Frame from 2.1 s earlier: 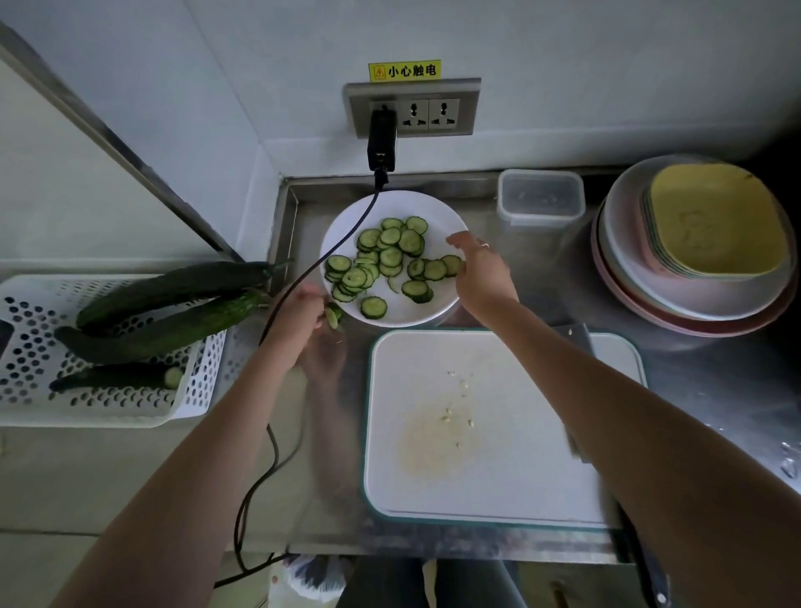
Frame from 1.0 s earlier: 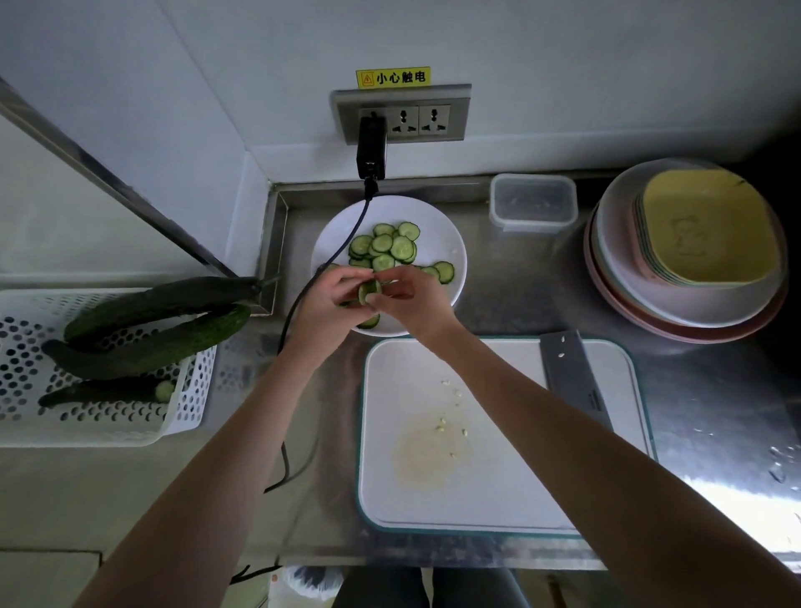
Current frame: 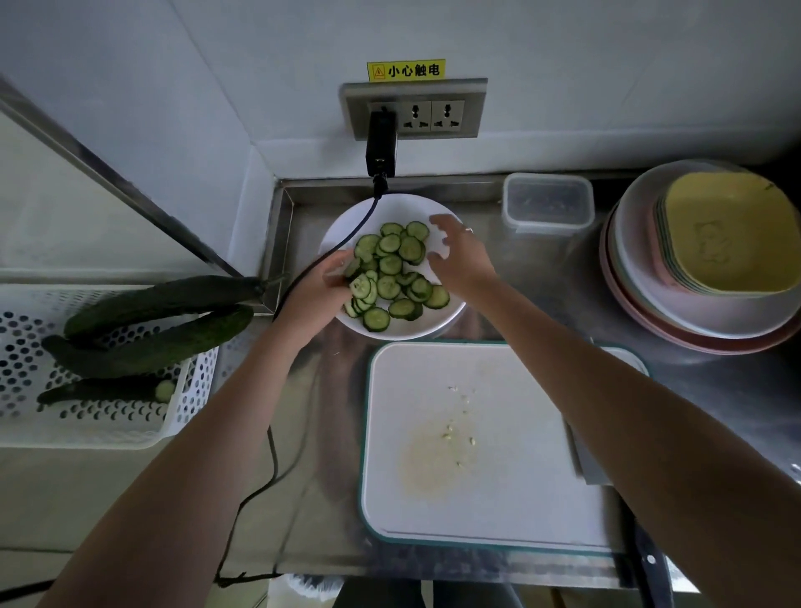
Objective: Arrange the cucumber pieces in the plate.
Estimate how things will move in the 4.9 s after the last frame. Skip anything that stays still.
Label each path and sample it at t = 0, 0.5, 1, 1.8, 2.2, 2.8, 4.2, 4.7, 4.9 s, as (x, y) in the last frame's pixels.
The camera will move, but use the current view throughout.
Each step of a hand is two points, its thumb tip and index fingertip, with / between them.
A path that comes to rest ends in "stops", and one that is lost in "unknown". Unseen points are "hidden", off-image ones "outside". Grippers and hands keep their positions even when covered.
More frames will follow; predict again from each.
pile of cucumber slices: (392, 276) (388, 281) (391, 279) (398, 277) (393, 273) (408, 270) (393, 272) stops
left hand: (356, 292)/(371, 263) (369, 264)/(374, 260) (392, 287)/(371, 259) (366, 284)/(352, 256) (350, 248)/(357, 247) (346, 294)/(358, 243) (333, 302)/(340, 303) (394, 340)/(392, 344) (390, 339)/(389, 343)
right hand: (433, 251)/(431, 216) (408, 284)/(398, 278) (401, 318)/(404, 249) (452, 247)/(434, 236) (434, 264)/(412, 242) (362, 285)/(374, 279) (389, 346)/(370, 320) (443, 315)/(470, 275) (441, 317)/(464, 284)

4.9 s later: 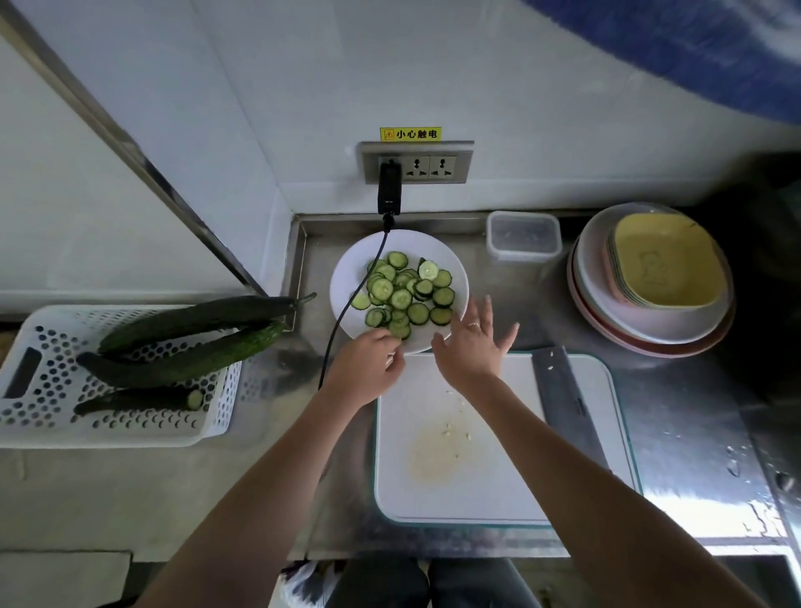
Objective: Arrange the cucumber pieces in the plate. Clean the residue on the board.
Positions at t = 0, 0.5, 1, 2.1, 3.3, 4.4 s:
small cucumber end piece: hidden (500, 401) (500, 401) (479, 424) hidden (425, 403)
black-handled kitchen knife: (572, 416) (572, 416) (572, 416) (572, 416) (538, 465) (565, 428)
left hand: (397, 349)/(394, 354) (400, 353)/(394, 336) (384, 355)/(386, 353) (480, 431)/(482, 415) (378, 407)/(374, 404) (429, 414)/(429, 396)
right hand: (439, 331)/(457, 303) (437, 329)/(428, 291) (457, 322)/(440, 289) (587, 468)/(624, 460) (536, 492)/(521, 461) (575, 461)/(573, 438)

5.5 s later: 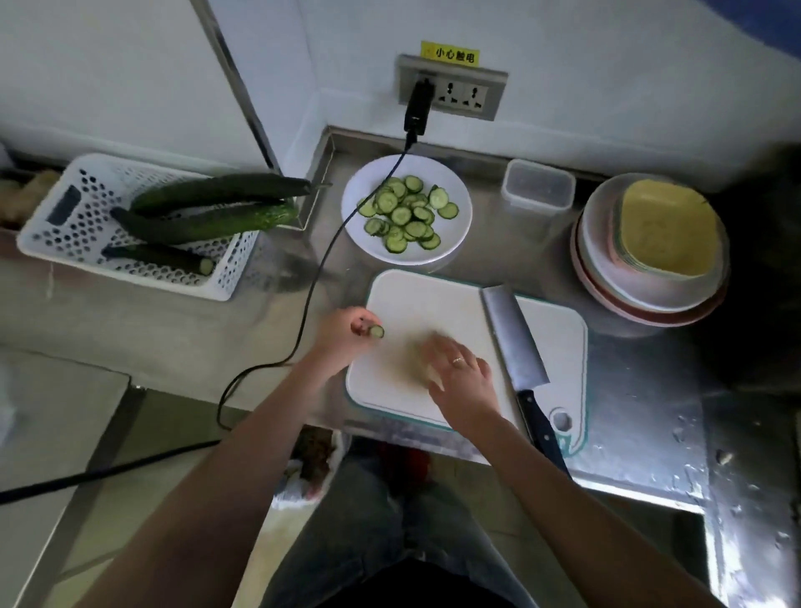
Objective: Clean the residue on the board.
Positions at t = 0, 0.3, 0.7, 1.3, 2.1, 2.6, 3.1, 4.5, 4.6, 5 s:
small cucumber end piece: (376, 331) (366, 360) (364, 360) (365, 368) (394, 374) (394, 374) hidden hidden hidden hidden
black-handled kitchen knife: (522, 361) (522, 361) (522, 361) (522, 361) (462, 376) (495, 335) (491, 355) stops
left hand: (379, 341)/(379, 328) (364, 361)/(362, 355) (366, 366)/(359, 356) (366, 378)/(361, 364) (358, 369)/(360, 348) (374, 356)/(382, 325) (326, 359)/(345, 357) (326, 370)/(343, 368) stops
right hand: (432, 376)/(424, 340) (437, 384)/(425, 340) (439, 384)/(427, 340) (428, 391)/(415, 347) (482, 439)/(482, 402) (506, 379)/(511, 360) (389, 381)/(382, 347) (382, 443)/(375, 402) (391, 410)/(395, 361) (389, 407)/(386, 362)

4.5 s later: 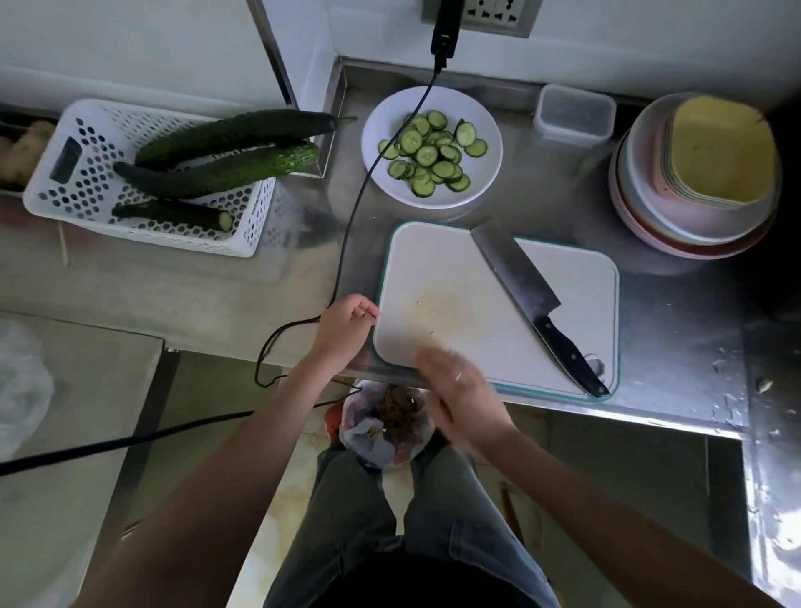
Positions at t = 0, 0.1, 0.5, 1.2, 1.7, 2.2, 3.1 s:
black-handled kitchen knife: (532, 296) (532, 296) (532, 296) (527, 288) (505, 294) (552, 297) (558, 303)
left hand: (363, 320)/(380, 318) (364, 320)/(380, 317) (365, 319)/(382, 316) (406, 319)/(392, 275) (427, 354)/(413, 268) stops
right hand: (427, 389)/(416, 350) (432, 356)/(434, 308) (432, 353)/(426, 309) (518, 325)/(539, 292) (526, 333)/(523, 295) (569, 343)/(578, 326) (498, 347)/(517, 309)

